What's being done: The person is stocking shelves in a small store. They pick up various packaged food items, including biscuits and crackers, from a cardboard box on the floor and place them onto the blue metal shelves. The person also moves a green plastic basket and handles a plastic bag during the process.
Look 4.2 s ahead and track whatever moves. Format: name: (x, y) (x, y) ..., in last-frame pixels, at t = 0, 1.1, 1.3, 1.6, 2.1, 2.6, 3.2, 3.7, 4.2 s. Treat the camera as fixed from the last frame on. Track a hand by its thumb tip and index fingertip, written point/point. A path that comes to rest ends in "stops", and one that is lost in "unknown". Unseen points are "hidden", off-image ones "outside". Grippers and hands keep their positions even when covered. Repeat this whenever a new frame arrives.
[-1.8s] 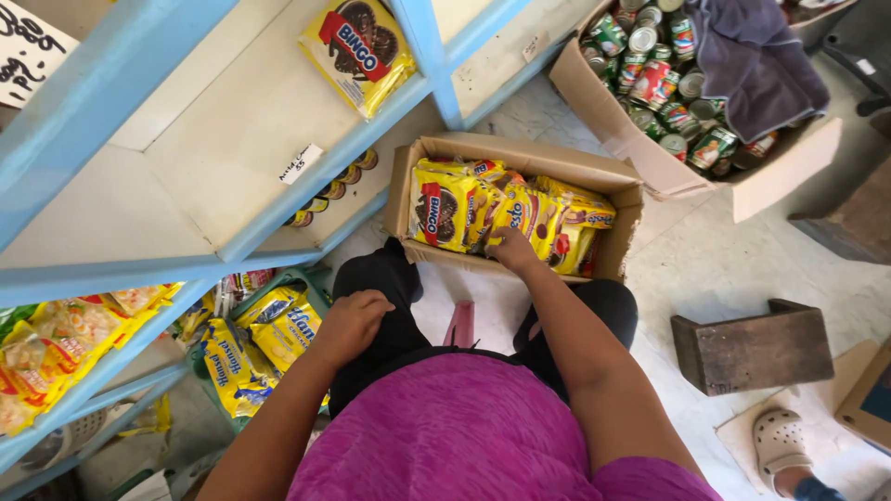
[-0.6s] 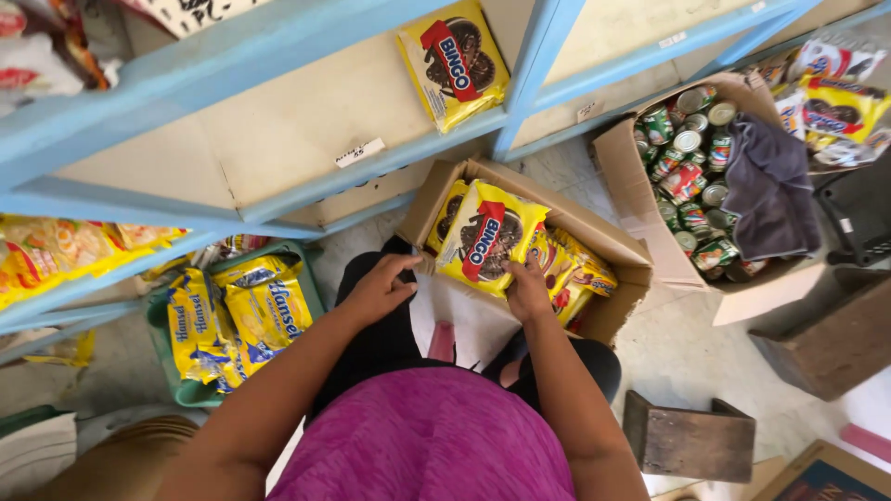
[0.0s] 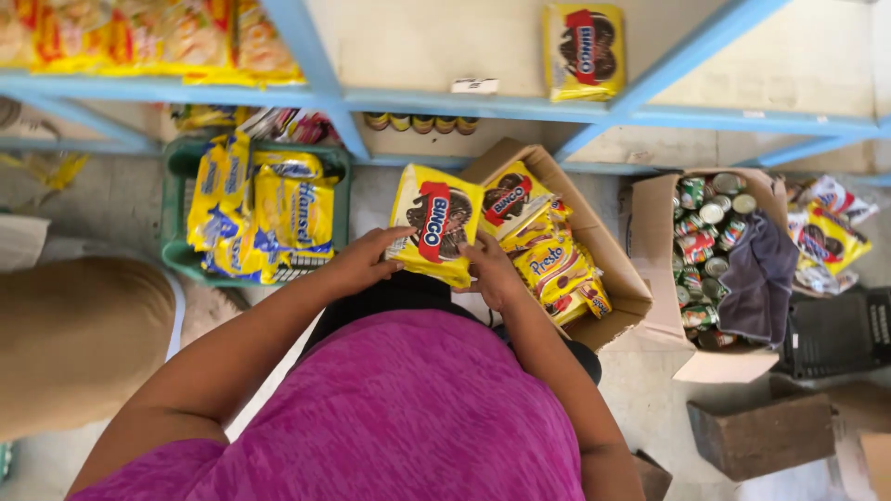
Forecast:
yellow Bingo cookie pack: (434, 223) (540, 74) (573, 43) (580, 59) (580, 66) (588, 29) stops
yellow Bingo cookie pack: (511, 199) (511, 199) (511, 199) (511, 199) (511, 199) (511, 199) (511, 199) (514, 202) (566, 255)
left hand: (397, 268)/(414, 230) (501, 144)/(521, 107) (524, 102)/(546, 66) (545, 90)/(563, 54) (548, 103)/(568, 78) (537, 114)/(558, 77) (441, 234)/(454, 226) (443, 231)/(454, 227) (503, 276)/(524, 226)
right hand: (459, 245)/(461, 229) (580, 135)/(569, 106) (601, 98)/(594, 80) (618, 73)/(611, 58) (615, 85)/(615, 85) (603, 125)/(602, 115) (541, 210)/(551, 208) (529, 220)/(538, 218) (628, 265)/(633, 244)

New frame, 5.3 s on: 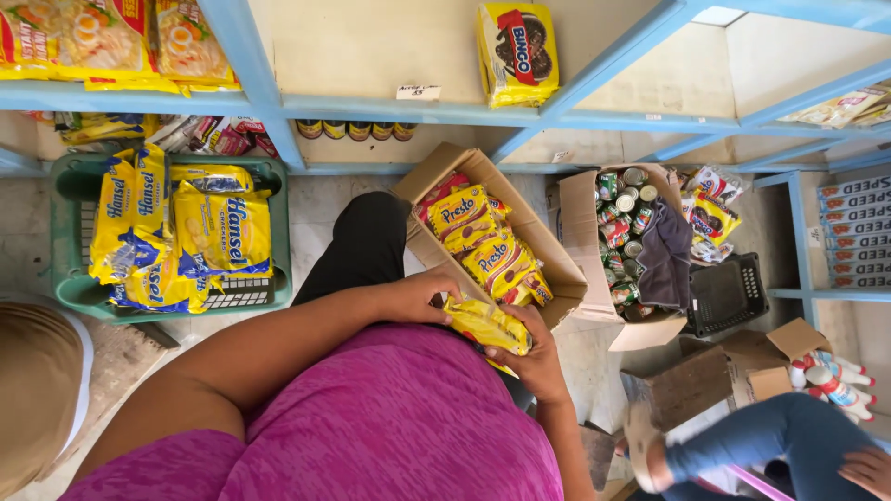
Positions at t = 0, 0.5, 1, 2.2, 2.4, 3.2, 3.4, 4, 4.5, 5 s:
yellow Bingo cookie pack: (487, 324) (471, 320) (468, 313) (378, 239) (378, 229) (521, 67) (517, 74) (545, 52) stops
yellow Presto biscuit packs: (459, 216) (459, 216) (459, 216) (459, 216) (459, 216) (459, 216) (459, 216) (459, 216) (459, 216) (477, 211)
left hand: (447, 325)/(457, 303) (444, 308)/(444, 298) (441, 306)/(439, 299) (347, 297)/(355, 242) (348, 288)/(360, 236) (469, 108)/(487, 66) (483, 90)/(498, 50) (466, 120)/(482, 81) (402, 246)/(415, 240) (409, 243)/(422, 237)
right hand: (484, 352)/(498, 309) (496, 342)/(496, 322) (488, 327)/(488, 311) (403, 300)/(410, 248) (398, 289)/(405, 244) (534, 116)/(537, 89) (535, 92)/(540, 64) (551, 142)/(559, 118) (494, 247)/(506, 242) (469, 231)/(482, 227)

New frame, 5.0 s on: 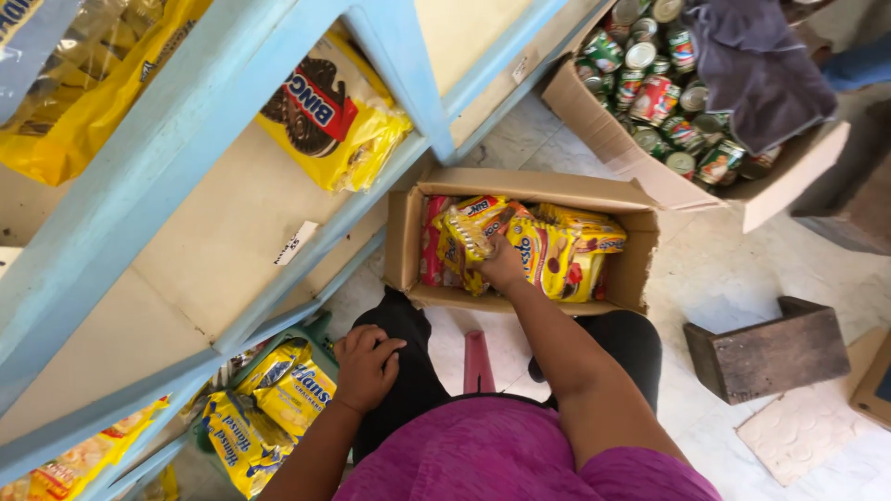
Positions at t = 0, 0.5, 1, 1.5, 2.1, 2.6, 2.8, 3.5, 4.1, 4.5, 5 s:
yellow Presto biscuit packs: (469, 234) (467, 291) (323, 386) (370, 376) (361, 371) (361, 366) (360, 364) (359, 369) (358, 367) (353, 379) (363, 386)
left hand: (396, 357)/(403, 344) (420, 365)/(414, 341) (318, 406)/(351, 375) (348, 395)/(339, 363) (360, 406)/(346, 383) (363, 402)/(348, 380) (364, 403)/(349, 380) (364, 405)/(351, 382) (369, 401)/(353, 380) (361, 412)/(345, 391) (377, 449)/(357, 406)
right hand: (471, 266)/(486, 245) (495, 324)/(505, 295) outside/(373, 500) (405, 394)/(401, 339) (413, 396)/(401, 343) (467, 360)/(459, 357) (479, 293)/(485, 288) (453, 458)/(444, 455) (408, 275)/(416, 273) (435, 386)/(438, 355) (439, 395)/(400, 367)

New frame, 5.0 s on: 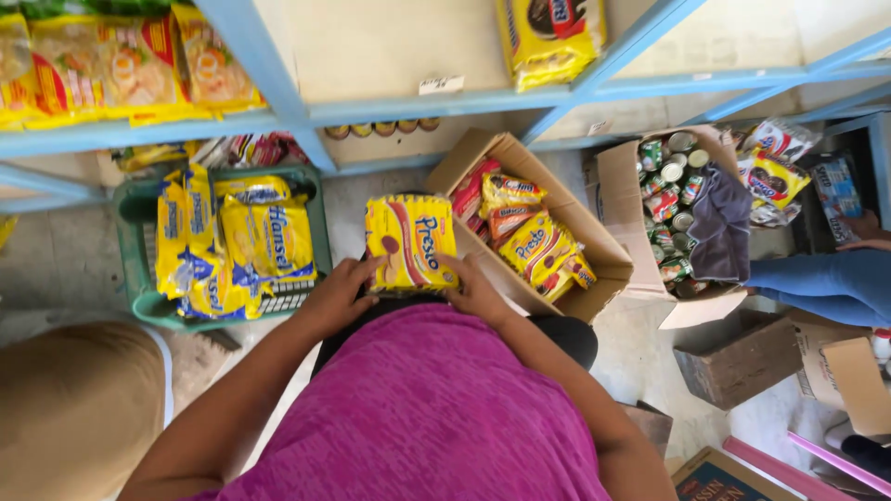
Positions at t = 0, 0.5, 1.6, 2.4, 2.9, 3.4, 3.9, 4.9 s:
yellow Presto biscuit packs: (411, 244) (422, 213) (556, 32) (548, 26) stops
left hand: (376, 306)/(384, 260) (383, 262)/(391, 226) (518, 61)/(539, 17) (478, 52)/(473, 38) (501, 46)/(496, 39) (415, 216)/(426, 200) (407, 261)/(418, 253) (385, 267)/(393, 259)
right hand: (445, 294)/(439, 250) (450, 261)/(436, 233) (577, 42)/(571, 18) (569, 274)/(582, 251) (538, 334)/(555, 319) (553, 310)/(568, 300) (559, 334)/(573, 327) (552, 314)/(563, 302)

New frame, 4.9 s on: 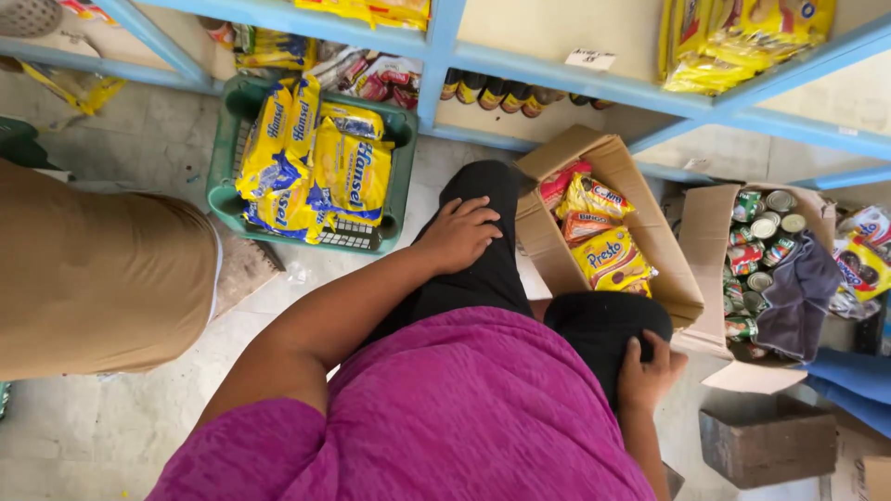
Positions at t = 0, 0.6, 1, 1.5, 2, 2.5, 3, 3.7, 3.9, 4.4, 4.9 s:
yellow Presto chocolate biscuit pack: (611, 259) (611, 259) (611, 259) (611, 259) (611, 259) (611, 259) (611, 259) (611, 259) (611, 259) (615, 275) (635, 266)
left hand: (488, 245)/(496, 239) (492, 254)/(503, 248) (463, 246)/(478, 241) (459, 251)/(474, 244) (476, 252)/(489, 246) (428, 240)/(436, 228) (288, 188)/(271, 157) (340, 212)/(338, 191) (367, 215)/(367, 198) (432, 207)/(434, 186) (496, 218)/(507, 203)
right hand: (634, 343)/(648, 334) (609, 326)/(623, 318) (568, 275)/(592, 259) (553, 261)/(576, 239) (574, 270)/(592, 254) (560, 259)/(577, 240) (529, 243)/(549, 217) (520, 218)/(534, 188) (538, 214)/(550, 196) (613, 286)/(630, 301) (616, 281)/(626, 284)

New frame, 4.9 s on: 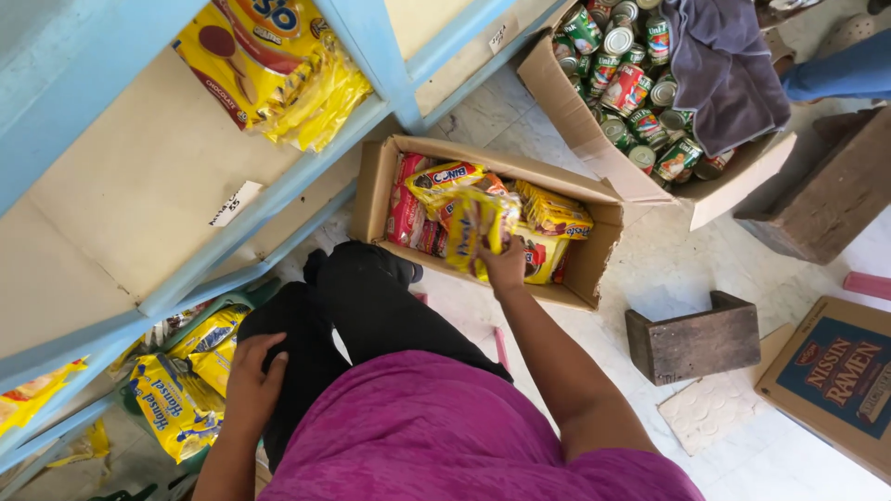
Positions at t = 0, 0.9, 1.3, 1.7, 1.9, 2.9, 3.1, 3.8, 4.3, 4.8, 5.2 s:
yellow Presto chocolate biscuit pack: (477, 228) (344, 328) (333, 334) (110, 450) hidden (120, 122) (172, 109) (280, 86) (308, 86) (259, 69) (259, 69)
left hand: (281, 356)/(279, 336) (324, 381)/(314, 342) (317, 356)/(313, 328) (168, 410)/(156, 366) outside (193, 165)/(166, 133) (209, 119)/(183, 85) (247, 334)/(238, 317) (251, 378)/(252, 367) (249, 364)/(249, 353) (256, 363)/(256, 351)
right hand: (479, 251)/(494, 240) (366, 320)/(366, 304) (360, 362)/(349, 323) (278, 425)/(225, 377) outside (243, 113)/(184, 89) (263, 61)/(210, 38) (325, 110)/(357, 85) (308, 45)/(341, 49) (314, 67)/(324, 52) (517, 232)/(529, 224)

